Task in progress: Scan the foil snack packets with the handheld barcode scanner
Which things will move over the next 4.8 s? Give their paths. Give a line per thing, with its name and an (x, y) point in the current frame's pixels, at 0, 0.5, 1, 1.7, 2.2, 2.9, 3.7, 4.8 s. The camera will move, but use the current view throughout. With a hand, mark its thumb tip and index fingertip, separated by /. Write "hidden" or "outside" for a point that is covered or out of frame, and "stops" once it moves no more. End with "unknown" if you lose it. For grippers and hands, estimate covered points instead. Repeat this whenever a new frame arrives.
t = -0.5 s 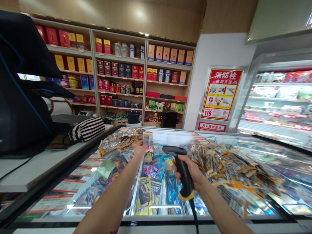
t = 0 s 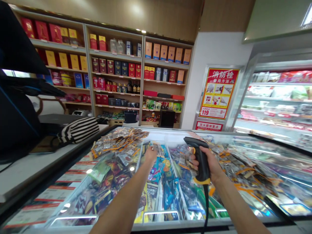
black and yellow barcode scanner: (201, 159) (211, 161) (187, 161) (177, 169) (186, 163) (203, 160) (178, 157) (191, 167)
foil snack packet: (165, 148) (185, 154) hidden hidden hidden hidden hidden hidden
foil snack packet: hidden hidden hidden (143, 154) (148, 152) (187, 158) hidden hidden
heap of foil snack packets: (118, 140) (118, 140) (118, 140) (118, 140) (118, 140) (118, 140) hidden (100, 156)
right hand: (199, 148)/(195, 153) (207, 151)/(203, 154) (184, 150)/(179, 155) (173, 155)/(169, 162) (183, 150)/(178, 155) (200, 149)/(193, 151) (176, 152)/(173, 157) (187, 154)/(182, 158)

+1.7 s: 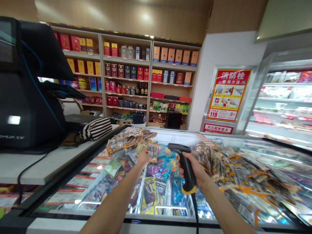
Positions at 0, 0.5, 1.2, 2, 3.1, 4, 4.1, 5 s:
black and yellow barcode scanner: (186, 166) (195, 161) (212, 159) (187, 156) (200, 166) (205, 166) (211, 164) (223, 164)
foil snack packet: (153, 153) (157, 151) (196, 158) hidden hidden hidden hidden hidden
foil snack packet: hidden hidden hidden hidden (146, 144) (169, 149) (171, 150) (192, 160)
heap of foil snack packets: (130, 138) (130, 138) (130, 138) hidden (115, 152) stops
left hand: (152, 153)/(151, 151) (158, 153)/(156, 151) (197, 164)/(193, 161) unknown
right hand: (183, 153)/(179, 160) (193, 149)/(188, 153) (209, 149)/(202, 151) (185, 151)/(181, 156) (197, 153)/(191, 157) (204, 153)/(199, 157) (210, 152)/(205, 155) (220, 154)/(215, 158)

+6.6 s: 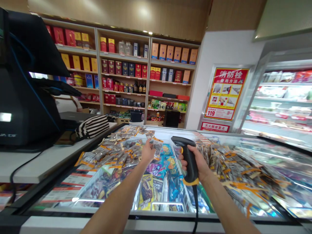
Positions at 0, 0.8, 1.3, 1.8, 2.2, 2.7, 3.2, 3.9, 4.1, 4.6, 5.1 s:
black and yellow barcode scanner: (190, 159) (206, 156) (188, 161) (184, 165) (183, 163) (210, 152) (239, 162) (214, 164) (199, 165) (184, 168) (209, 159)
foil snack packet: (156, 146) (184, 162) hidden hidden hidden hidden hidden hidden hidden hidden hidden
foil snack packet: hidden hidden (145, 154) (146, 149) (152, 146) (167, 159) (183, 163) hidden hidden hidden hidden
foil snack packet: hidden hidden hidden hidden hidden hidden hidden (136, 151) (142, 147) (153, 148) (160, 155)
left hand: (156, 146)/(154, 143) (189, 169)/(183, 158) (144, 155)/(143, 153) (145, 150)/(142, 148) (151, 148)/(149, 146) (171, 158)/(168, 157) (182, 165)/(176, 155) (137, 154)/(135, 151) (142, 149)/(140, 146) (152, 148)/(150, 146) (162, 153)/(159, 150)
right hand: (188, 146)/(183, 150) (205, 146)/(200, 149) (186, 150)/(182, 154) (182, 152)/(177, 156) (181, 149)/(176, 155) (208, 142)/(204, 146) (236, 153)/(233, 155) (210, 153)/(207, 156) (197, 153)/(193, 158) (182, 155)/(177, 160) (207, 149)/(202, 152)

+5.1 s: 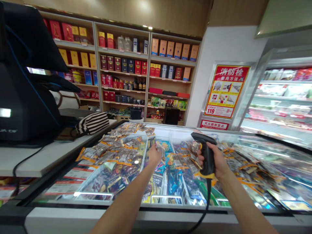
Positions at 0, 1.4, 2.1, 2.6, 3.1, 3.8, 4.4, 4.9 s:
black and yellow barcode scanner: (207, 154) (180, 160) (179, 164) (191, 155) (219, 154) (180, 154) (172, 156) (179, 154)
foil snack packet: hidden (144, 155) (148, 147) (155, 145) hidden hidden hidden hidden
foil snack packet: hidden hidden hidden hidden hidden (133, 143) (144, 143) (151, 144)
left hand: (161, 149)/(159, 146) (143, 157)/(140, 152) (146, 147)/(143, 145) (154, 145)/(151, 143) unknown
right hand: (206, 144)/(201, 148) (178, 149)/(175, 153) (177, 150)/(171, 156) (189, 143)/(183, 147) (218, 146)/(213, 148) (178, 144)/(174, 147) (171, 144)/(166, 149) (177, 143)/(172, 148)

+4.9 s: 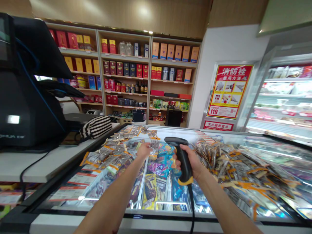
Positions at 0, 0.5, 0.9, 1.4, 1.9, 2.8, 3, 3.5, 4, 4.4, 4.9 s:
black and yellow barcode scanner: (183, 159) (212, 155) (217, 158) (183, 161) (183, 164) (188, 167) (188, 166) (193, 163) (223, 157) (227, 160) (195, 154)
foil snack packet: (154, 147) (174, 153) (185, 155) hidden hidden hidden hidden hidden hidden hidden hidden
foil snack packet: hidden hidden hidden (119, 152) (130, 153) (155, 148) (156, 148) (159, 148) (181, 152) (182, 153) hidden
left hand: (150, 146)/(149, 145) (174, 151)/(171, 150) (184, 155)/(181, 152) (126, 154)/(123, 152) (132, 153)/(129, 149) (157, 146)/(155, 143) unknown
right hand: (180, 146)/(176, 152) (210, 144)/(205, 148) (215, 147)/(210, 151) (181, 150)/(178, 155) (180, 151)/(176, 156) (186, 152)/(180, 158) (185, 152)/(181, 157) (191, 149)/(186, 155) (220, 148)/(218, 151) (223, 150)/(220, 153) (192, 145)/(189, 151)

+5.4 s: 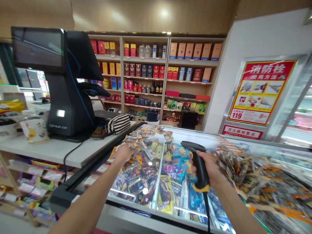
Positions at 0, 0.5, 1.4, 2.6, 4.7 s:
black and yellow barcode scanner: (199, 164) (192, 169) (251, 167) (198, 161) (260, 167)
foil snack packet: (131, 152) (159, 151) (189, 156) hidden hidden
foil snack packet: hidden hidden hidden (125, 155) (197, 158)
left hand: (133, 149)/(131, 148) (158, 147)/(157, 145) (189, 156)/(186, 153) (130, 160)/(129, 159) (199, 156)/(196, 154)
right hand: (196, 153)/(192, 158) (189, 154)/(184, 160) (247, 156)/(244, 160) (196, 151)/(195, 155) (256, 156)/(250, 159)

